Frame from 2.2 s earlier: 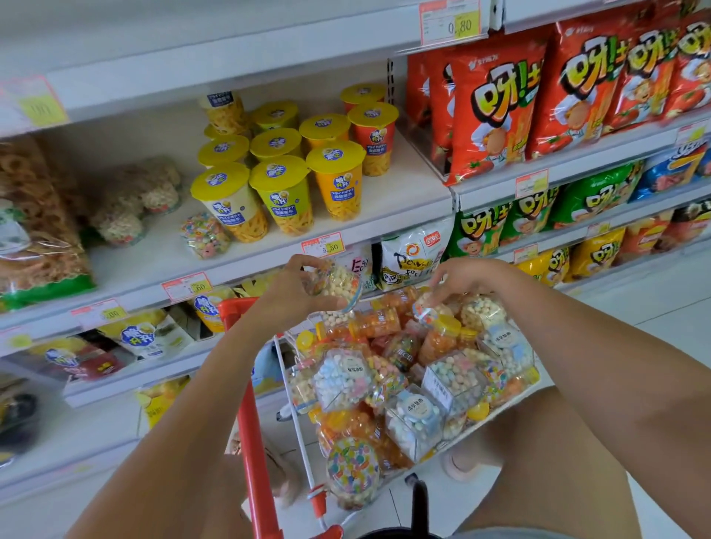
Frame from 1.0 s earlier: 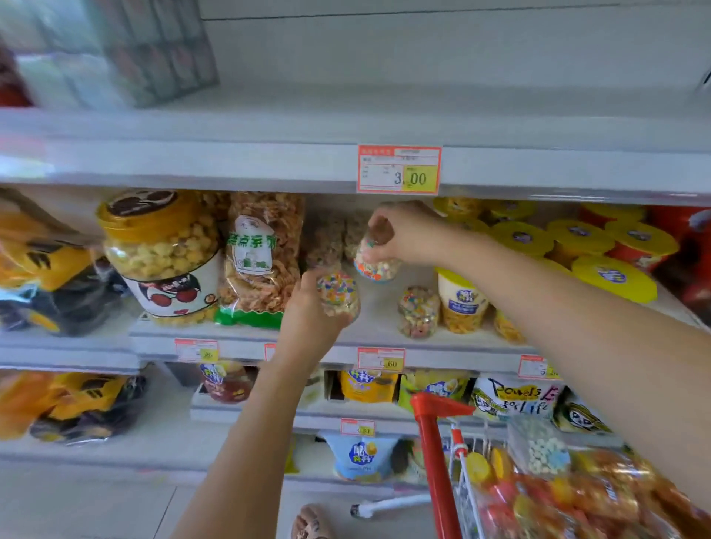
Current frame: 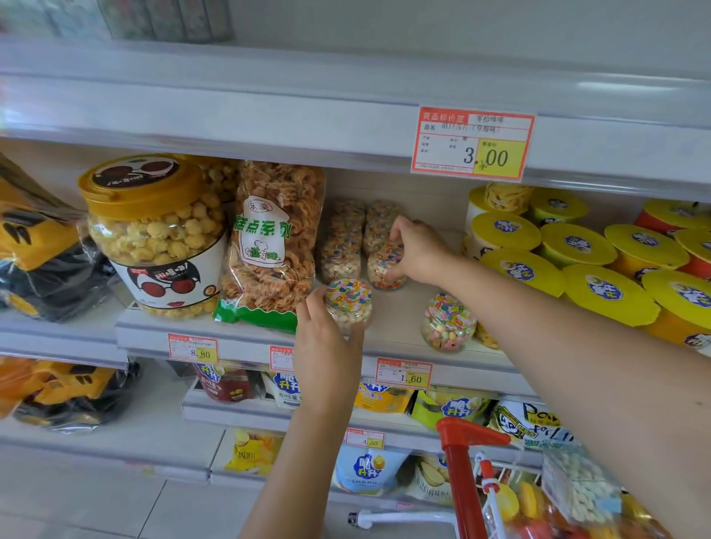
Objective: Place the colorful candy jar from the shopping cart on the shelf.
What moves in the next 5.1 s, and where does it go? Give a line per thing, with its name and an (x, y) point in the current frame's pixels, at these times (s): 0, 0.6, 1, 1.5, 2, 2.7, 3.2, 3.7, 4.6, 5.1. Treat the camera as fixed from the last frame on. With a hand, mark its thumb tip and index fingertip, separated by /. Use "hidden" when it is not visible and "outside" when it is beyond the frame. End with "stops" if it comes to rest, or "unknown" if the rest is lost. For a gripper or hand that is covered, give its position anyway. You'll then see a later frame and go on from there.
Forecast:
round colorful candy jar: (348, 303) (345, 304) (345, 305) (336, 300) (335, 293) stops
left hand: (361, 319)/(327, 285) (321, 358)/(312, 331) (316, 359)/(307, 320) (312, 356)/(301, 314) (324, 357)/(300, 314) outside outside outside outside outside
right hand: (385, 278)/(393, 239) (350, 323)/(329, 279) (335, 327)/(337, 276) (344, 317)/(337, 269) (343, 307)/(352, 270) outside outside outside outside outside

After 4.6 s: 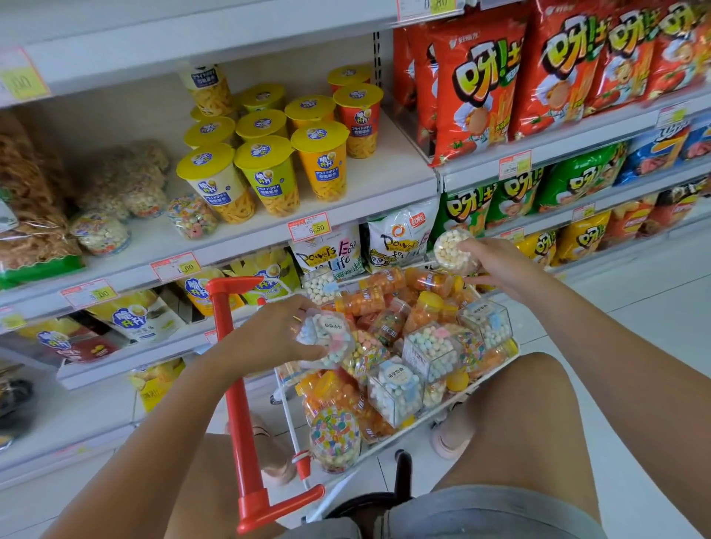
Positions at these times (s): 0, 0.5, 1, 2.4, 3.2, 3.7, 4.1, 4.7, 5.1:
round colorful candy jar: (455, 250) (446, 251) (417, 263) (139, 208) (139, 225) (142, 223) (147, 222) (138, 221) (141, 220)
round colorful candy jar: (294, 361) (294, 361) (294, 361) (79, 252) (53, 260) (56, 259) (61, 260) (56, 262) (63, 243)
square clear candy box with pink label: (325, 338) (381, 312) (371, 312) stops
left hand: (330, 350)/(322, 312) (396, 314)/(393, 277) (363, 313)/(358, 277) (65, 241)/(70, 240) (73, 261)/(42, 242) (79, 261)/(45, 241) (83, 261)/(49, 240) (85, 267)/(39, 241) (93, 254)/(39, 226)
right hand: (456, 245)/(460, 246) (447, 245)/(453, 235) (414, 256)/(417, 240) (107, 205)/(120, 180) (131, 232)/(120, 208) (107, 219)/(141, 197) (114, 220)/(138, 195) (97, 209)/(122, 186) (42, 244)/(30, 220)

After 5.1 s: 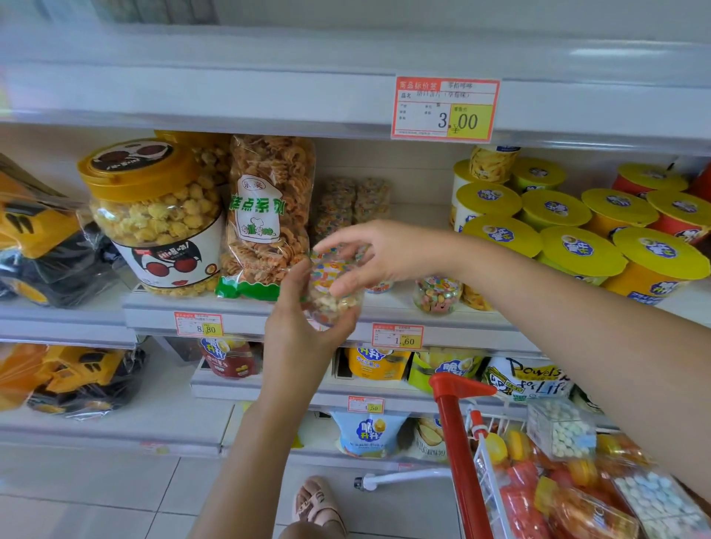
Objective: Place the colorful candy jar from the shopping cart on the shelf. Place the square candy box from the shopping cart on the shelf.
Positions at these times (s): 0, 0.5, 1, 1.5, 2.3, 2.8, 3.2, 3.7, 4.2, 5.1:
round colorful candy jar: (332, 287) (332, 252) (347, 175) (343, 169) (338, 167) (343, 171) stops
square clear candy box with pink label: (660, 506) (660, 506) (660, 506) (660, 506) (660, 506) (660, 506) (658, 505) (622, 485) (681, 451) outside
square clear candy box with blue label: (561, 428) (561, 428) (561, 428) (561, 428) (561, 428) (561, 428) (561, 428) (561, 428) (562, 415) outside
left hand: (357, 309)/(316, 258) (357, 275)/(313, 242) (328, 262)/(326, 244) (327, 264)/(328, 248) (324, 265)/(327, 247) (446, 396)/(429, 426) outside (585, 524)/(560, 482) (605, 456)/(547, 384) outside
right hand: (329, 287)/(311, 249) (336, 259)/(320, 215) (357, 169)/(349, 151) (347, 167)/(339, 149) (349, 184)/(349, 145) (482, 342)/(519, 348) outside/(710, 531) outside/(647, 461) outside outside

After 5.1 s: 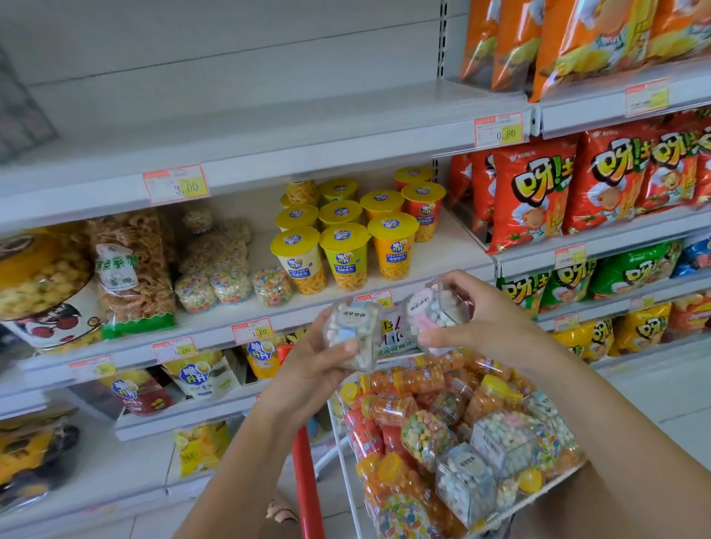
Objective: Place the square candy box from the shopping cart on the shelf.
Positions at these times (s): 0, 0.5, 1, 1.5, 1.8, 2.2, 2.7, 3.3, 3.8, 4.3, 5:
square clear candy box with pink label: (437, 315) (391, 304) (312, 270) (117, 160) outside outside outside outside stops
square clear candy box with blue label: (354, 333) (330, 314) (271, 297) (116, 255) outside outside outside outside outside outside outside
left hand: (366, 346)/(362, 307) (355, 360)/(329, 291) (302, 305)/(263, 250) (78, 243)/(144, 248) outside outside outside outside outside outside outside
right hand: (417, 334)/(426, 292) (390, 348)/(384, 272) (301, 295)/(341, 235) (178, 213)/(200, 171) (8, 89)/outside outside outside outside outside outside outside

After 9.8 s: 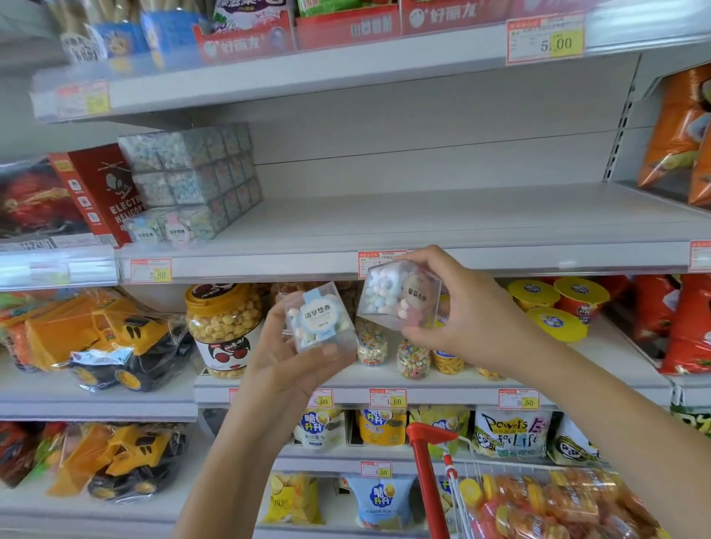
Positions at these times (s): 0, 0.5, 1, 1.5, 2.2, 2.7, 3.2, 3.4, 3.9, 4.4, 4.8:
square clear candy box with blue label: (319, 321) (298, 315) (205, 280) (115, 196) (129, 198) (132, 200) (129, 199) (129, 199) (118, 199) hidden hidden
square clear candy box with pink label: (400, 296) (361, 274) (292, 227) (190, 185) (173, 194) (168, 196) (165, 195) (164, 195) (145, 193) hidden hidden
left hand: (349, 361)/(323, 297) (329, 342)/(296, 290) (189, 265)/(208, 262) (104, 181)/(105, 180) (127, 188)/(130, 215) (153, 215)/(150, 210) (158, 216)/(151, 207) (154, 216)/(152, 217) (132, 235)/(125, 228) (439, 451)/(421, 476) outside
right hand: (397, 331)/(394, 268) (363, 236)/(346, 249) (298, 210)/(290, 232) (181, 174)/(202, 182) (169, 212)/(199, 199) (162, 214)/(195, 215) (163, 212)/(189, 210) (162, 213)/(189, 210) (174, 217)/(208, 222) (459, 421)/(484, 418) outside/(621, 530)

